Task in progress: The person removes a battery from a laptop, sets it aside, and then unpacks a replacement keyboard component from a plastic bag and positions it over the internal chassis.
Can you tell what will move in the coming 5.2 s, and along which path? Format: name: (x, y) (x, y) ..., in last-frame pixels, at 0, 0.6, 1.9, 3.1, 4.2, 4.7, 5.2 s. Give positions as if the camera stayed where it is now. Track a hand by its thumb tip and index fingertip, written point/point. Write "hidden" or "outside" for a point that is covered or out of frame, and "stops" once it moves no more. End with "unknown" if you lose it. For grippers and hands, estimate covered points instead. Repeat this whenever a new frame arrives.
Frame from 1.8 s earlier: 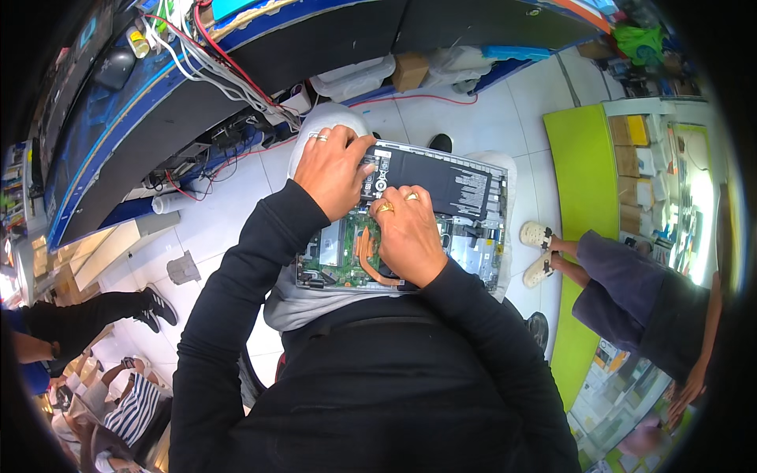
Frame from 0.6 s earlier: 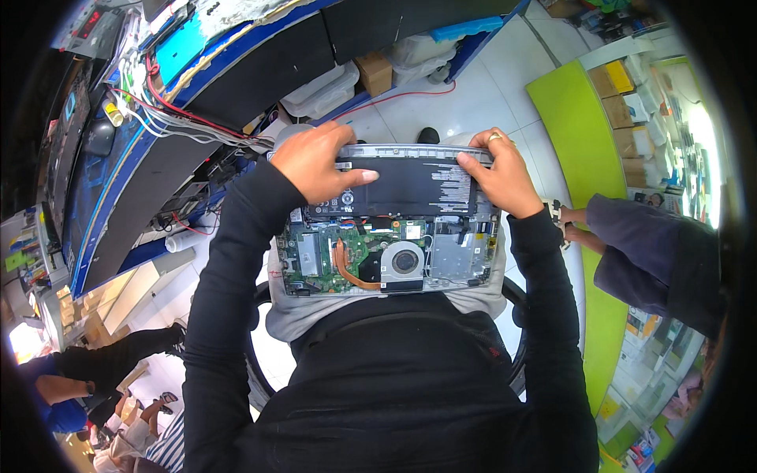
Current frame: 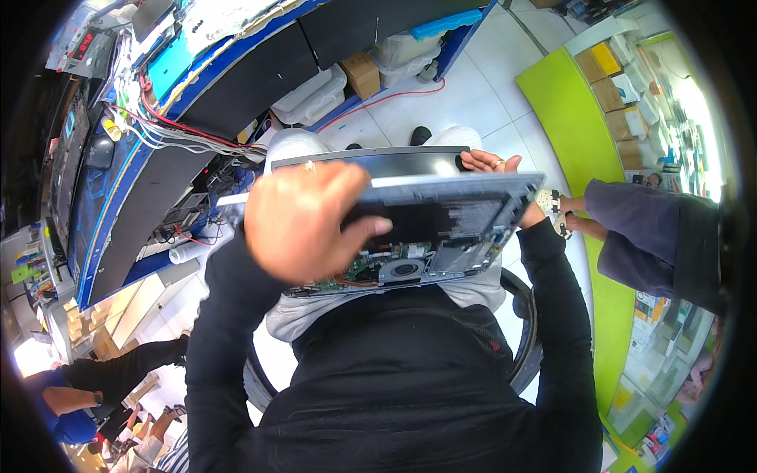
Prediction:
silver laptop with exposed internals: (396, 236) (392, 256) (393, 257) (393, 256) (394, 252) stops
flat black laptop battery: (408, 221) (401, 259) (403, 256) (404, 253) stops
left hand: (375, 227)/(353, 192) (369, 269)/(352, 245) (371, 266)/(355, 238) (373, 263)/(355, 232) (370, 262)/(353, 229) stops
right hand: (517, 153)/(471, 152) (491, 271)/(480, 245) (479, 276)/(471, 250) unknown

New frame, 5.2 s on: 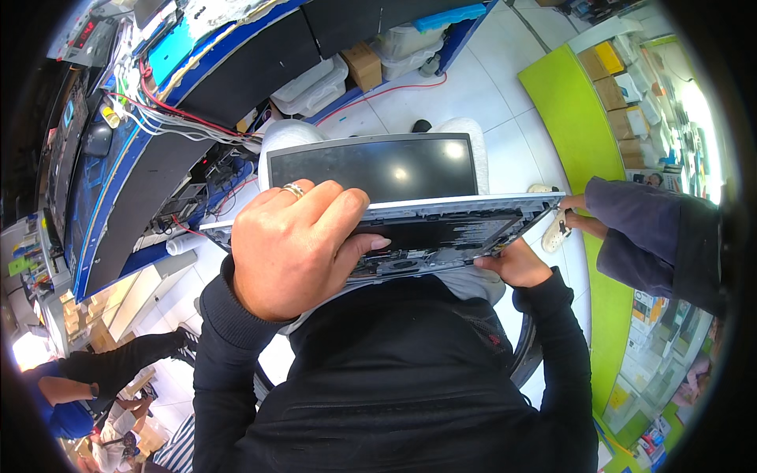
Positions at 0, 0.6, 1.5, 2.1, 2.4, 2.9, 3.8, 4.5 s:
silver laptop with exposed internals: (396, 239) (396, 238) (380, 210) (379, 204) (378, 204) (378, 201) (374, 209) (368, 208)
flat black laptop battery: (408, 234) (408, 235) (385, 175) (380, 170) stops
left hand: (372, 245)/(353, 210) (372, 245)/(353, 210) (365, 175)/(341, 135) (363, 165)/(341, 131) (365, 165)/(342, 131) (363, 163)/(345, 130) (359, 163)/(348, 136) (301, 149)/(295, 148)

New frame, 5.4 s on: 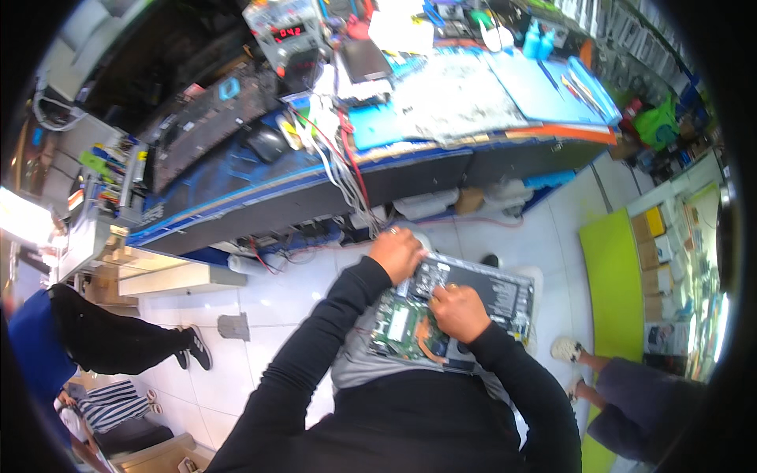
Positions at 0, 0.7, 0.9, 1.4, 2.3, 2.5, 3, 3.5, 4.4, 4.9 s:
silver laptop with exposed internals: (452, 315) (447, 315) (452, 317) (454, 316) (442, 313) stops
flat black laptop battery: (467, 287) (456, 286) (456, 287) (456, 288) (484, 102) (472, 97) (480, 98) stops
left hand: (421, 255)/(414, 253) (425, 262)/(418, 253) (423, 263)/(418, 252) (419, 252)/(417, 248) (432, 268)/(417, 266) (424, 274)/(415, 264) (420, 311)/(422, 280) (420, 309)/(423, 301) stops
right hand: (437, 313)/(441, 313) (480, 307)/(491, 278) (479, 313)/(490, 275) (481, 292)/(487, 276) (504, 90)/(503, 86) (488, 83)/(489, 78) (457, 310)/(456, 304) (454, 318)/(452, 313) (456, 316)/(451, 311) (443, 307)/(449, 306)

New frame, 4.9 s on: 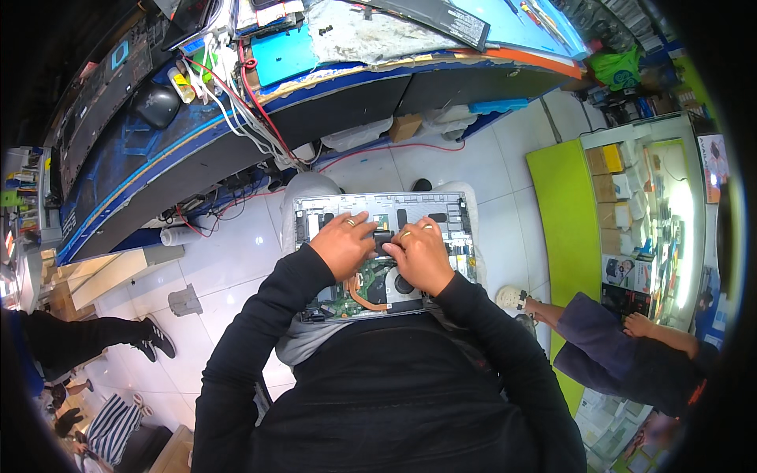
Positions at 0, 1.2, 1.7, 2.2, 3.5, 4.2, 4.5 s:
silver laptop with exposed internals: (383, 255) (388, 250) (375, 239) (369, 231) (376, 254) (414, 300) (414, 300)
green plastic bag: hidden hidden hidden hidden hidden (536, 250) (384, 179)
left hand: (367, 252)/(367, 241) (359, 206)/(353, 203) (329, 208)/(324, 204) (318, 205)/(314, 204) (355, 215)/(349, 210) (352, 252)/(370, 218) (293, 241)/(292, 204)

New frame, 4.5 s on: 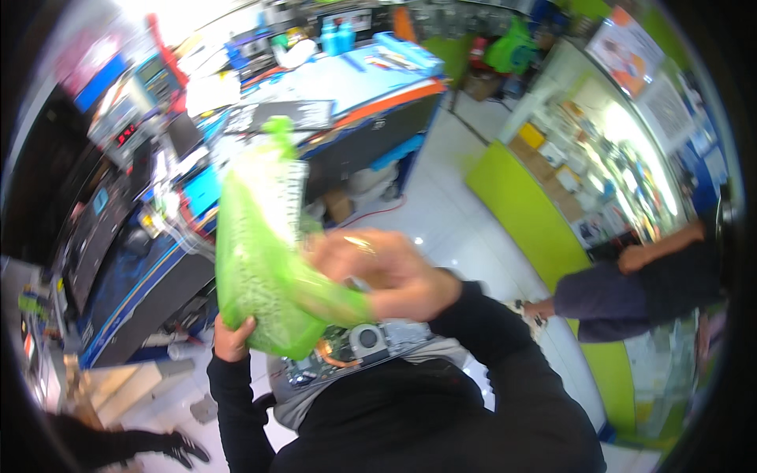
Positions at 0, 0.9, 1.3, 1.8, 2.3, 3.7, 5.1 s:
green plastic bag: (270, 254) (292, 294) (288, 307) (300, 300) (263, 317) (314, 321) (449, 228)
replacement keyboard in clear wrap: (270, 254) (298, 300) (294, 314) (305, 310) (343, 280) (310, 251) (313, 318)
left hand: (247, 316)/(245, 292) (257, 349)/(259, 333) (254, 356)/(256, 340) (243, 343)/(249, 337) (192, 350)/(192, 342) (263, 323)/(280, 298) (265, 312)/(278, 301)
right hand: (341, 315)/(329, 299) (377, 233)/(364, 220) (369, 229)/(379, 213) (360, 271)/(346, 257) (426, 242)/(413, 226) (423, 249)/(402, 244) (452, 207)/(453, 212)

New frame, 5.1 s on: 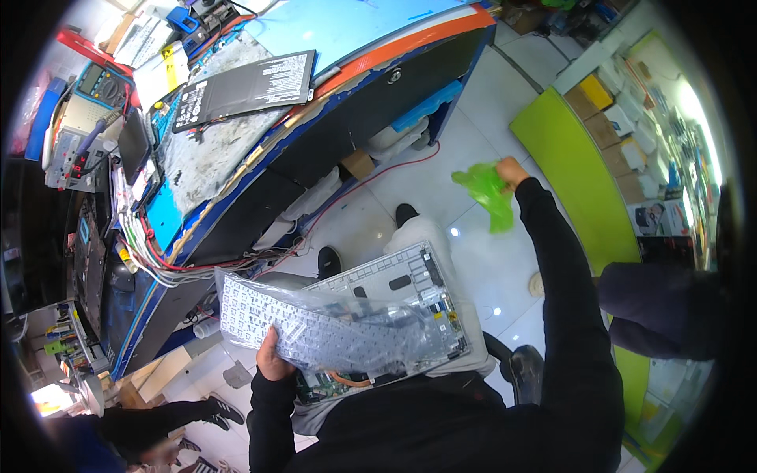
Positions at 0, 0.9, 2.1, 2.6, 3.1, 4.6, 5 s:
replacement keyboard in clear wrap: (322, 328) (329, 345) (330, 340) (333, 317) (339, 316) (341, 293) (302, 433)
left hand: (267, 330)/(282, 308) (278, 345)/(289, 329) (274, 339)/(288, 322) (270, 315)/(287, 290) (264, 352)/(276, 313) (261, 325)/(263, 301) outside/(294, 396)
right hand: (492, 166)/(493, 171) (454, 84)/(444, 81) (459, 135)/(454, 134) (441, 322)/(439, 295) (437, 309)/(430, 283) (439, 286)/(431, 253) (355, 462)/(338, 455)

